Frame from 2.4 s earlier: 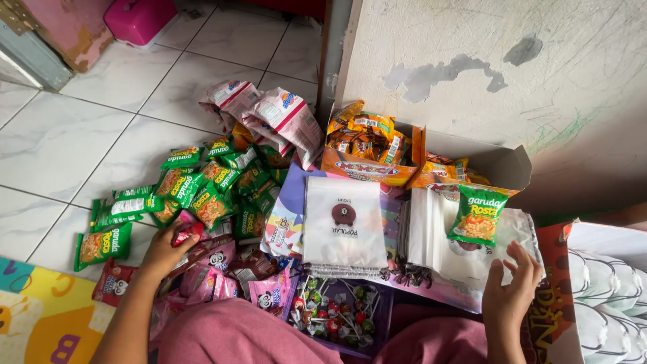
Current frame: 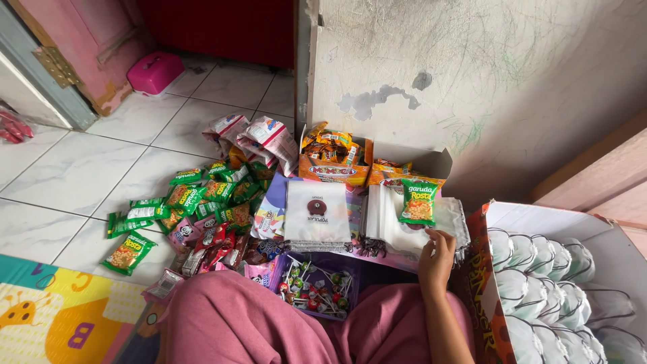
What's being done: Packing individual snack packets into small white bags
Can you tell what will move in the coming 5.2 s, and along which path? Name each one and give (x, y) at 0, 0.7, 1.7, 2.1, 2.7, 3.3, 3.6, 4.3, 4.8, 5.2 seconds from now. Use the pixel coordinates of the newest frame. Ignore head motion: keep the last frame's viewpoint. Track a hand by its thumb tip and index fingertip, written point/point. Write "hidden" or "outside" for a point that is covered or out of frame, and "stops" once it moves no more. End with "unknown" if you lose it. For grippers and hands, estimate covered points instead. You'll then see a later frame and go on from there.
red Hello Panda packet: hidden (279, 254) (349, 289) (355, 278) (321, 272) (332, 283) (340, 280) (425, 219) (417, 213) (417, 213)
left hand: (186, 340)/(189, 330) (262, 266)/(264, 262) (329, 263)/(326, 283) (334, 281)/(320, 301) (305, 272)/(310, 272) (325, 281)/(324, 271) (330, 277)/(332, 267) (312, 233)/(316, 220) (318, 232)/(324, 225) (315, 231)/(318, 218)
right hand: (433, 242)/(428, 230) (352, 272)/(339, 264) (380, 262)/(389, 283) (389, 258)/(392, 278) (354, 277)/(349, 288) (345, 272)/(346, 281) (355, 269)/(358, 282) (432, 212)/(438, 223) (431, 178)/(437, 165) (397, 174)/(413, 178)

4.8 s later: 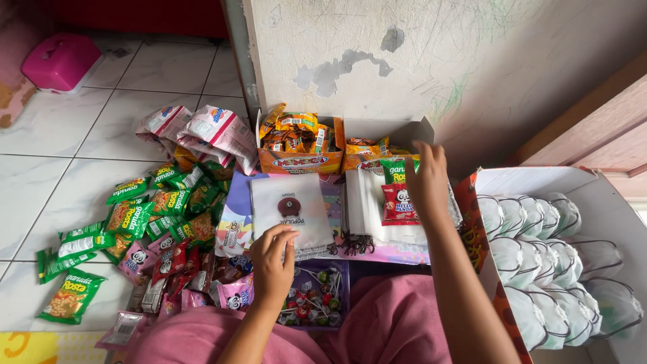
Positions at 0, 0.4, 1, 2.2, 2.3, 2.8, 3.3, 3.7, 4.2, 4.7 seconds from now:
small orange Momogi packet: hidden hidden (405, 113) (307, 257) (307, 257) (326, 263) (329, 273) (335, 257) (377, 198) (379, 210)
left hand: (291, 243)/(297, 234) (287, 242)/(289, 227) (286, 243)/(293, 233) (293, 246)/(305, 230) (292, 245)/(304, 229) (310, 261)/(308, 283) (308, 258)/(303, 281) (293, 249)/(298, 272) (279, 241)/(286, 255) (284, 248)/(283, 237)
right hand: (410, 160)/(415, 143) (371, 154)/(388, 154) (406, 123)/(418, 115) (330, 243)/(329, 260) (328, 246)/(329, 262) (351, 239)/(343, 252) (353, 245)/(349, 263) (361, 243)/(354, 254) (378, 213)/(387, 220) (319, 295)/(315, 293)

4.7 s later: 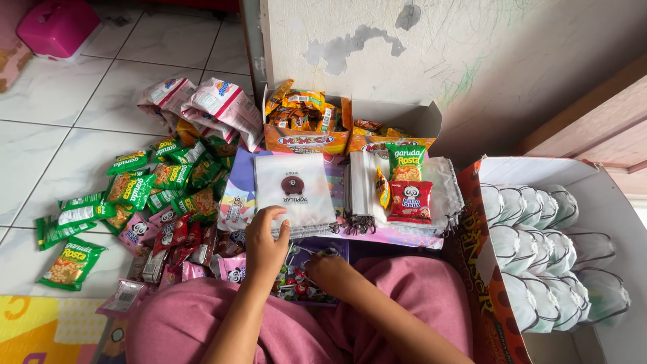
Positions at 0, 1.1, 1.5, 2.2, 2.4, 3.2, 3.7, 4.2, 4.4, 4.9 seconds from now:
red lollipop: hidden hidden (448, 179) (412, 179) hidden hidden hidden hidden hidden hidden
green Garuda Rosta packet: (406, 163) (406, 163) (406, 163) (412, 143) (385, 178) (337, 236) (338, 226) (330, 244) (323, 249) (321, 241)
white drawstring bag with bear print: (293, 191) (290, 193) (291, 193) (292, 195) (292, 198) (299, 207) (338, 228) (335, 249) (334, 256) (332, 257)
left hand: (285, 223)/(284, 212) (295, 232)/(296, 229) (287, 232)/(294, 228) (299, 230)/(302, 228) (301, 230)/(303, 228) (329, 250)/(327, 252) (316, 243)/(306, 218) (304, 231)/(316, 225) (305, 238)/(316, 233) (308, 248)/(317, 236)
right hand: (317, 272)/(313, 271) (315, 281)/(317, 265) (439, 181)/(451, 163) (418, 156)/(423, 135) (401, 188)/(414, 177) (333, 257)/(340, 237) (339, 262)/(337, 250) (356, 267)/(351, 257) (359, 281)/(354, 271) (342, 245)/(338, 240)

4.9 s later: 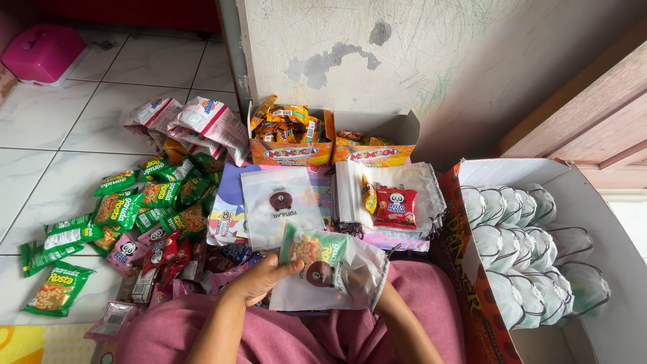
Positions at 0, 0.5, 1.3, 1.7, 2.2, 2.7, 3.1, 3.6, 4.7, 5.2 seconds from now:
red Hello Panda packet: (395, 206) (395, 206) (395, 206) (395, 206) (395, 206) (395, 206) (395, 206) (395, 206) (405, 201) (413, 241)
small orange Momogi packet: (368, 195) (368, 195) (388, 215) (346, 261) (306, 283) (311, 274) (312, 267) hidden (308, 218) (311, 225)
green Garuda Rosta packet: (313, 256) (288, 224) (290, 225) (307, 241) (308, 246) (324, 235) (322, 226) hidden (310, 256) (313, 260)
white drawstring bag with bear print: (326, 271) (309, 236) (313, 238) (325, 256) (324, 264) (342, 256) (343, 241) (343, 276) (331, 247) (332, 255)
left hand: (301, 264)/(310, 252) (289, 231)/(290, 229) (285, 232)/(284, 235) (299, 243)/(301, 243) (293, 247)/(297, 245) (294, 241)/(306, 232) (301, 253)/(303, 228) (294, 244)/(338, 260) (283, 238)/(301, 236) (284, 237)/(303, 238)
right hand: (336, 259)/(331, 254) (387, 216)/(390, 208) (409, 224)/(407, 224) (353, 273)/(352, 242) (361, 267)/(356, 246) (377, 258)/(367, 245) (387, 248)/(376, 243) (375, 297)/(370, 304) (402, 188)/(401, 183) (416, 221)/(416, 218)

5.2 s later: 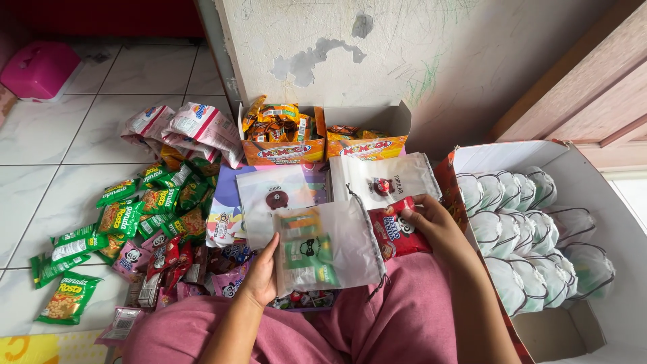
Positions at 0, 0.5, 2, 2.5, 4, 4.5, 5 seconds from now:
red Hello Panda packet: (398, 230) (380, 239) (298, 234) (291, 228) (302, 237) (303, 240) (294, 235)
green Garuda Rosta packet: (308, 255) (313, 262) (321, 250) (313, 234) (326, 239) (323, 234) (319, 230)
white drawstring bag with bear print: (327, 249) (334, 254) (321, 240) (315, 231) (319, 240) (323, 242) (315, 228)
left hand: (277, 234)/(297, 234) (285, 237)/(303, 234) (283, 231)/(299, 230) (285, 231)/(282, 231) (291, 238)/(294, 228) (299, 243)/(292, 220) (292, 241)/(277, 218)
right hand: (404, 210)/(404, 207) (390, 225)/(392, 221) (375, 225)/(366, 228) (383, 181)/(385, 176) (346, 253)/(340, 252) (360, 260)/(353, 261) (358, 237)/(384, 176)

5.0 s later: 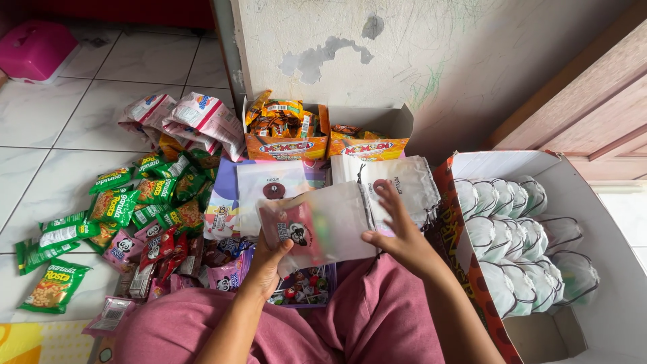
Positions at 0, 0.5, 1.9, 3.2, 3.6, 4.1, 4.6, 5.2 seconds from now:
red Hello Panda packet: (293, 234) (284, 188) hidden hidden hidden hidden hidden hidden
green Garuda Rosta packet: (319, 230) hidden (301, 190) (300, 199) (300, 199) (304, 196) (308, 189) (519, 259)
white drawstring bag with bear print: (315, 227) (306, 177) (295, 204) (296, 213) (296, 213) (298, 210) (302, 198) (508, 264)
left hand: (291, 239)/(276, 216) (286, 205)/(229, 165) (271, 251)/(292, 219) (189, 262)/(198, 223) (286, 262)/(296, 223) (287, 257)/(301, 231) (283, 237)/(283, 210) (278, 243)/(280, 220)
right hand: (360, 238)/(388, 179) (341, 175)/(338, 173) (324, 241)/(300, 218) (379, 255)/(380, 260) (313, 264)/(303, 221) (318, 248)/(292, 218) (322, 232)/(297, 203) (560, 267)/(544, 270)

